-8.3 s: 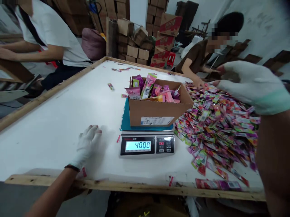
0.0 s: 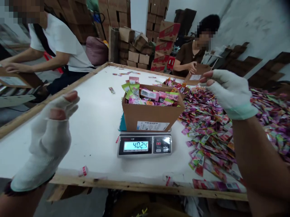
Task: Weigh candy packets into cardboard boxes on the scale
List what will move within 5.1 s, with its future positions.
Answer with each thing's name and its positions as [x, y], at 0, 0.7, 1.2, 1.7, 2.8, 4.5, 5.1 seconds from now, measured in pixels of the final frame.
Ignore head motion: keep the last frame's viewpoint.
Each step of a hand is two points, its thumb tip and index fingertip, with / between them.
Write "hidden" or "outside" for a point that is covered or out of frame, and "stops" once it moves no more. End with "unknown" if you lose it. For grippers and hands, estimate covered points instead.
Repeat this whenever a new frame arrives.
cardboard box of candy: [151, 112] [148, 108] [115, 98] [80, 87] [79, 59] stops
cardboard box of candy: [175, 88] [175, 88] [172, 92] [163, 93] [70, 107] stops
left hand: [60, 107]/[72, 94] [138, 113]/[136, 106] unknown
right hand: [204, 82]/[202, 77] [187, 86]/[184, 83] [173, 96]/[174, 95] [175, 96]/[178, 96] [173, 98]/[159, 87] [182, 114]/[179, 113] unknown

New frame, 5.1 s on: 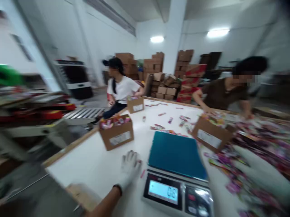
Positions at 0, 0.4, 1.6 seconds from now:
cardboard box of candy: [212, 133] [208, 127] [183, 150]
left hand: [138, 162]/[138, 156] [135, 159]/[136, 155] [133, 139]/[134, 128]

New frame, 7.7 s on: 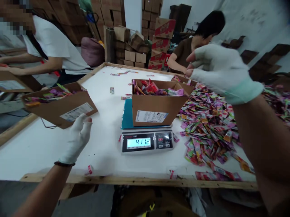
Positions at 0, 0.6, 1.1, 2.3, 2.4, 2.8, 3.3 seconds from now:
pink candy packet: hidden hidden hidden hidden hidden [176, 128] [178, 77]
left hand: [90, 119]/[89, 114] [96, 126]/[96, 123] [103, 135]/[102, 132] [91, 122]/[91, 119] [91, 120]/[91, 116] [98, 133]/[98, 131] [102, 139]/[100, 136]
right hand: [186, 73]/[187, 63] [157, 89]/[156, 90] [183, 89]/[179, 67] [209, 88]/[207, 84] [204, 87]/[202, 85] [170, 127]/[171, 122] [185, 74]/[175, 71]

